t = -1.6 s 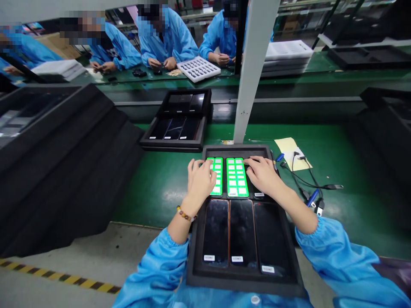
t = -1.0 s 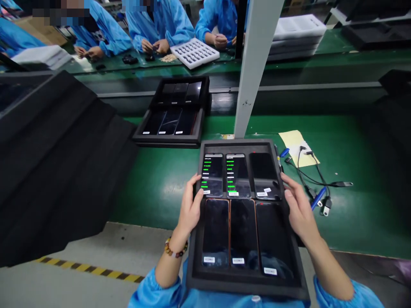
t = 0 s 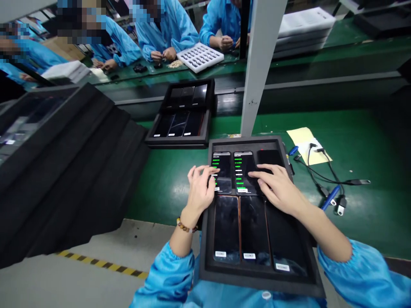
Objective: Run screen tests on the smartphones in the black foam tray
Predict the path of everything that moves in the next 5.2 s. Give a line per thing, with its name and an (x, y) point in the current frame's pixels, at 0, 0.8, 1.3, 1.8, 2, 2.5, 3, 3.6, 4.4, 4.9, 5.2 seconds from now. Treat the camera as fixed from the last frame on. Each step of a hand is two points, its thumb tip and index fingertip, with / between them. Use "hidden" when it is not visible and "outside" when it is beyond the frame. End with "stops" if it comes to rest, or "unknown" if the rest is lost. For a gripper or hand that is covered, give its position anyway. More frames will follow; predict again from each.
left hand: (164, 182)/(172, 176) (164, 177)/(170, 173) (160, 174)/(168, 169) (160, 184)/(168, 180) (162, 186)/(170, 184) (161, 172)/(169, 171) (176, 193)/(175, 172) (174, 199)/(182, 186) (159, 203)/(165, 192) (157, 186)/(163, 181) (161, 178)/(168, 173)
right hand: (215, 185)/(203, 179) (209, 175)/(198, 171) (209, 174)/(197, 170) (212, 180)/(200, 176) (214, 177)/(202, 173) (209, 176)/(198, 172) (197, 199)/(195, 171) (200, 188)/(192, 183) (202, 202)/(193, 195) (218, 186)/(206, 182) (212, 180)/(204, 178)

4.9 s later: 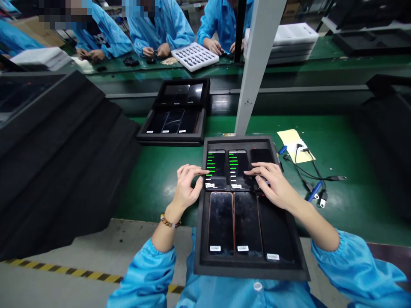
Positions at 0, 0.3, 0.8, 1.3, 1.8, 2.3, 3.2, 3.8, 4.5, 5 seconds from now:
left hand: (152, 182)/(158, 178) (157, 175)/(163, 170) (151, 173)/(158, 169) (155, 179)/(163, 179) (178, 165)/(175, 146) (167, 174)/(164, 151) (178, 158)/(175, 142) (172, 159)/(168, 146) (154, 183)/(161, 180) (157, 178)/(165, 175)
right hand: (211, 182)/(200, 178) (205, 176)/(197, 175) (206, 173)/(197, 172) (204, 171)/(197, 168) (181, 176)/(195, 159) (182, 175)/(197, 161) (179, 166)/(196, 152) (186, 168)/(202, 151) (211, 188)/(201, 180) (205, 178)/(195, 172)

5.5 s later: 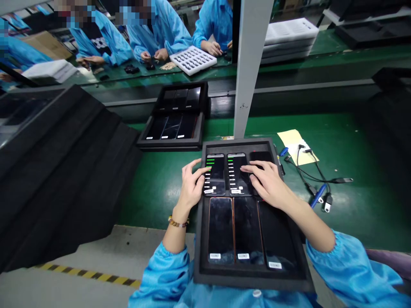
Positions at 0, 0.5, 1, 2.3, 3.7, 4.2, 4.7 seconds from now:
short black adapter cable: (302, 177) (302, 177) (302, 177) (302, 177) (314, 183) (299, 200) (282, 219)
left hand: (154, 179)/(162, 173) (151, 188)/(160, 183) (153, 184)/(162, 179) (172, 186)/(162, 162) (162, 171)/(159, 150) (171, 179)/(165, 154) (168, 179)/(163, 153)
right hand: (206, 181)/(194, 174) (216, 185)/(205, 178) (291, 196)/(286, 187) (279, 200)/(273, 192) (239, 164)/(246, 167) unknown

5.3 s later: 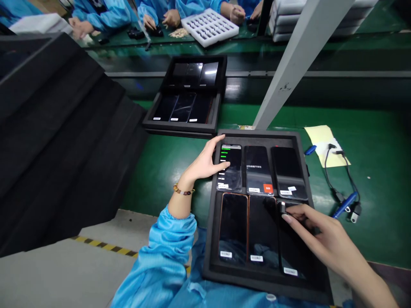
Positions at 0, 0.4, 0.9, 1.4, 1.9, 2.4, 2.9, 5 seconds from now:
short black adapter cable: (302, 224) (298, 220) (314, 224) (300, 218) stops
short black adapter cable: (350, 177) (350, 177) (350, 177) outside (403, 177) (392, 204) (373, 253) (284, 223)
left hand: (182, 169)/(178, 138) (186, 176)/(181, 142) (217, 157)/(214, 149) (208, 147)/(207, 140) (190, 142)/(190, 138) (186, 153)/(187, 148) (187, 152)/(188, 149) (189, 155)/(186, 151)
right hand: (241, 227)/(239, 221) (226, 214)/(224, 212) (219, 209)/(216, 207) (298, 169)/(296, 177) (306, 163)/(311, 164) unknown

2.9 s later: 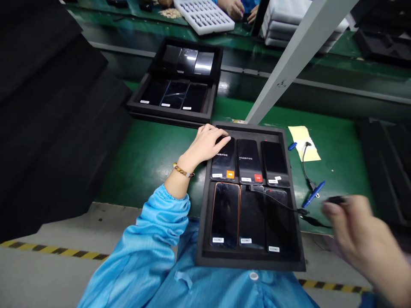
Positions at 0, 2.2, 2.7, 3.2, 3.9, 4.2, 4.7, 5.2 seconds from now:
short black adapter cable: (324, 218) (262, 204) stops
left hand: (182, 143)/(181, 141) (183, 145)/(179, 143) (157, 141)/(161, 143) (169, 150)/(168, 139) (173, 168)/(168, 148) (170, 164)/(167, 147) stops

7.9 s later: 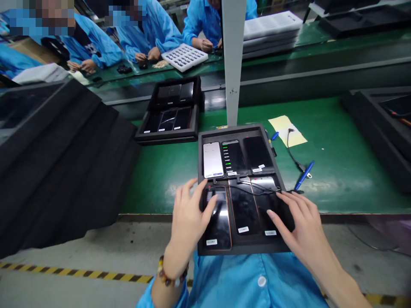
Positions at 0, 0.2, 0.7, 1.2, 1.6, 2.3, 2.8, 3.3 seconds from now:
orange-edged smartphone: (244, 207) (244, 207) (244, 207) (244, 207) (244, 207) (238, 208) (237, 211) (248, 228)
dark smartphone with white label: (269, 206) (269, 207) (266, 206) (266, 211) (280, 233) (272, 222) stops
left hand: (166, 202)/(160, 188) (175, 190)/(171, 176) (165, 189)/(165, 177) (165, 172)/(165, 161) (159, 174)/(160, 164) (156, 207)/(158, 200) (155, 210)/(157, 203) (170, 217)/(173, 205)
right hand: (226, 220)/(231, 201) (224, 232)/(231, 209) (216, 225)/(228, 201) (225, 221)/(232, 202) (243, 235)/(240, 215) (192, 235)/(194, 207) (194, 215)/(199, 193) (214, 231)/(209, 210)

